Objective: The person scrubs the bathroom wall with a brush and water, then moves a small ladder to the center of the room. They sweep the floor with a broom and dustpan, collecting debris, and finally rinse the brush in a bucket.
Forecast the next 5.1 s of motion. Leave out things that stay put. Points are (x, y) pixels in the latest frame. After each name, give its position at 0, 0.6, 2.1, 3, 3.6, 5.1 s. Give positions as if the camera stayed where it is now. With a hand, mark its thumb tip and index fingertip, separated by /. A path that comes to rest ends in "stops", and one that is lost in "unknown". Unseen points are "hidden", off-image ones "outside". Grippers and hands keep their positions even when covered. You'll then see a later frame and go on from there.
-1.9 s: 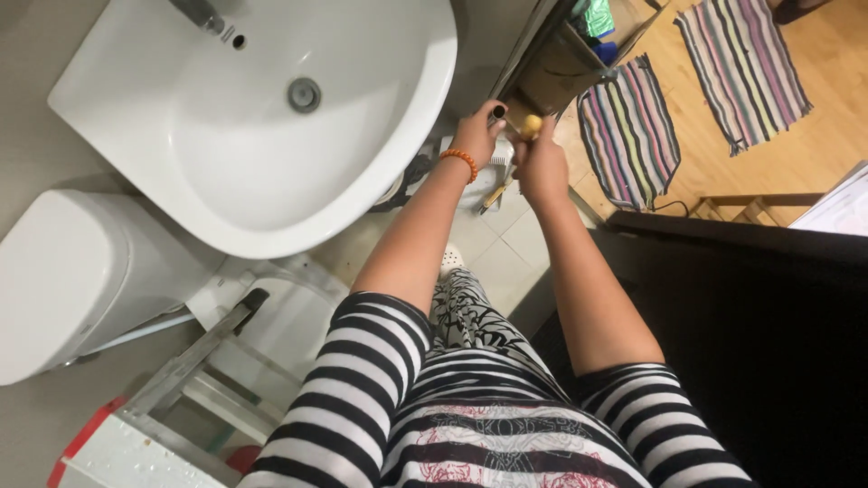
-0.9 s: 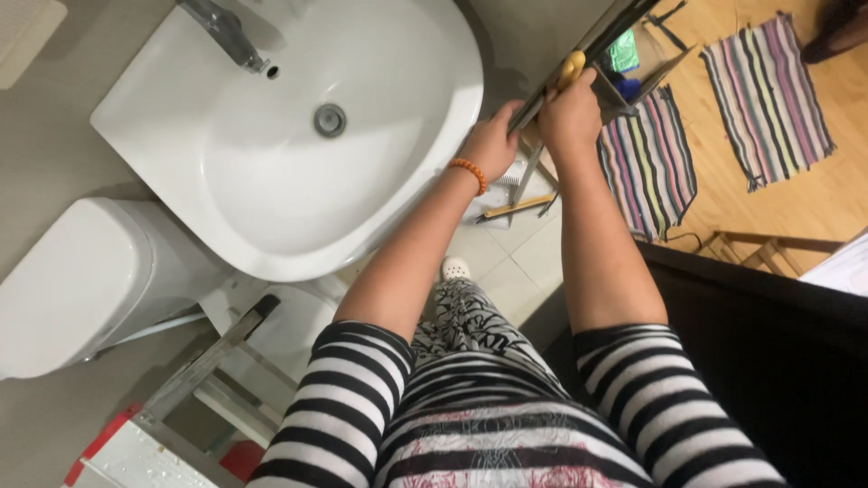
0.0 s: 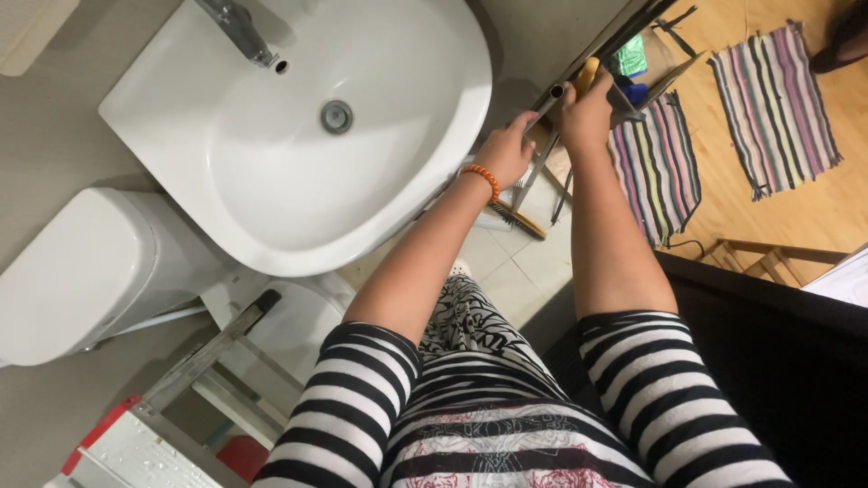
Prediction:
broom with yellow-tipped handle: (544, 156) (533, 180) (374, 427) hidden hidden hidden
long-handled dustpan: (511, 165) (499, 184) (356, 406) hidden hidden hidden
left hand: (530, 144)/(535, 115) (496, 176)/(496, 140) (258, 402)/(224, 390) outside outside outside
right hand: (569, 83)/(603, 67) (547, 122)/(605, 96) (250, 412)/(216, 393) outside outside outside

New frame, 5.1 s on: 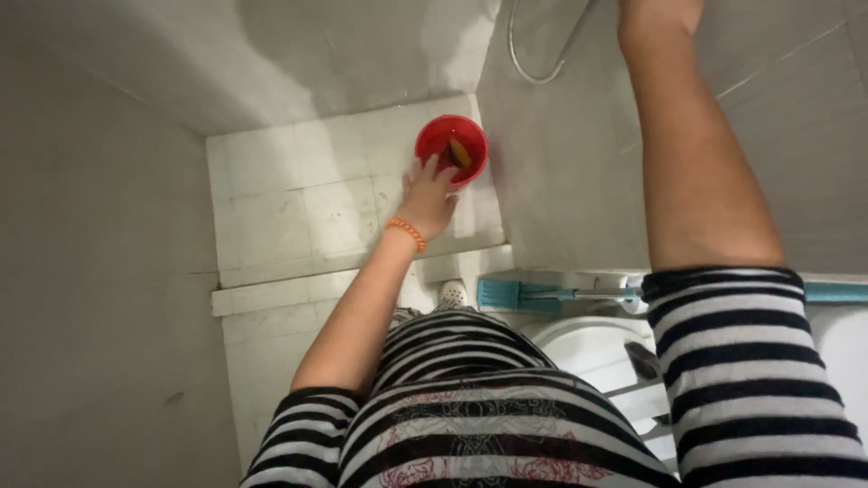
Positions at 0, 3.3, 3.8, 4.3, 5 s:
left hand: (455, 198)/(457, 168) (430, 196)/(432, 169) (435, 194)/(436, 167) (472, 170)/(477, 139) (486, 158)/(490, 129)
right hand: (644, 20)/(650, 14) (610, 15)/(610, 20) unknown

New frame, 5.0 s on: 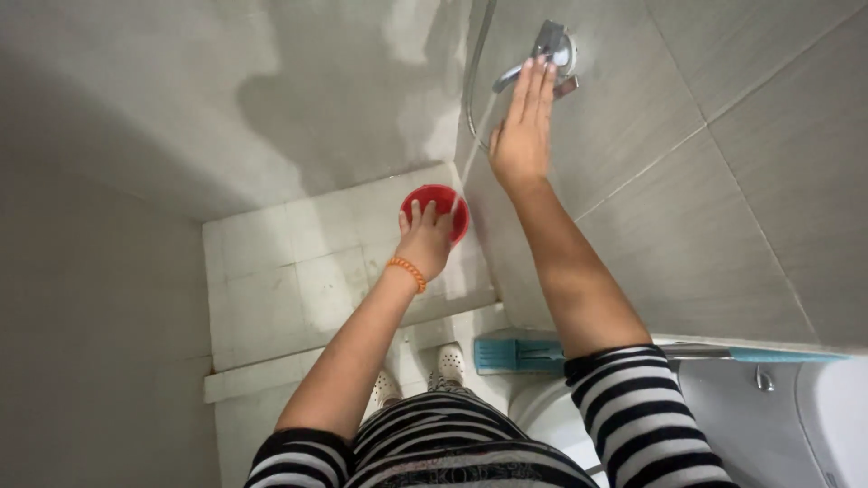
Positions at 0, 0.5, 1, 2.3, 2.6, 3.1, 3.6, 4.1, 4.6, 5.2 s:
chrome shower faucet lever: (551, 41) (561, 85) hidden hidden hidden hidden hidden hidden hidden hidden
dark red water dipper: (431, 227) (431, 227) (431, 227) (431, 227) (431, 227) (431, 230) (424, 225) (415, 229) (349, 243) (257, 328)
black scrub brush with yellow bristles: (436, 221) (436, 221) (436, 221) (436, 221) (440, 224) (445, 228) (439, 223) (424, 227) (370, 244) (318, 310)
left hand: (448, 241)/(449, 214) (417, 264)/(415, 234) (353, 295)/(351, 250) (378, 303)/(373, 275) (386, 291)/(384, 266) (402, 281)/(400, 257) (398, 297)/(397, 276) (397, 275)/(387, 256) (373, 279)/(357, 260) (320, 331)/(332, 288)
right hand: (508, 127)/(536, 64) (484, 193)/(484, 147) (433, 298)/(441, 260) (421, 251)/(431, 240) (427, 228)/(435, 227) (442, 239)/(444, 233) (436, 264)/(433, 258) (427, 290)/(425, 273) (371, 327)/(371, 298) (331, 317)/(329, 291)

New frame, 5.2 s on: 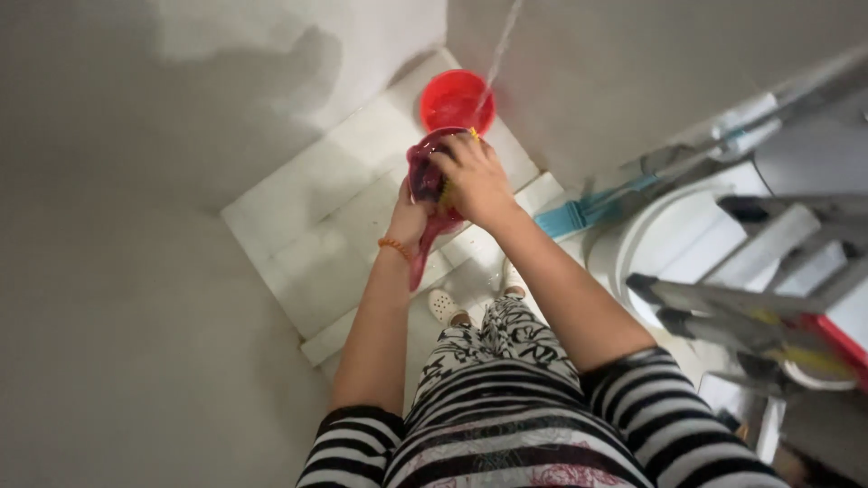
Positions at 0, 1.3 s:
dark red water dipper: (437, 174) (854, 259)
black scrub brush with yellow bristles: (445, 174) outside
left hand: (440, 207)/(430, 164) (771, 271)/(779, 219)
right hand: (451, 183)/(440, 157) outside

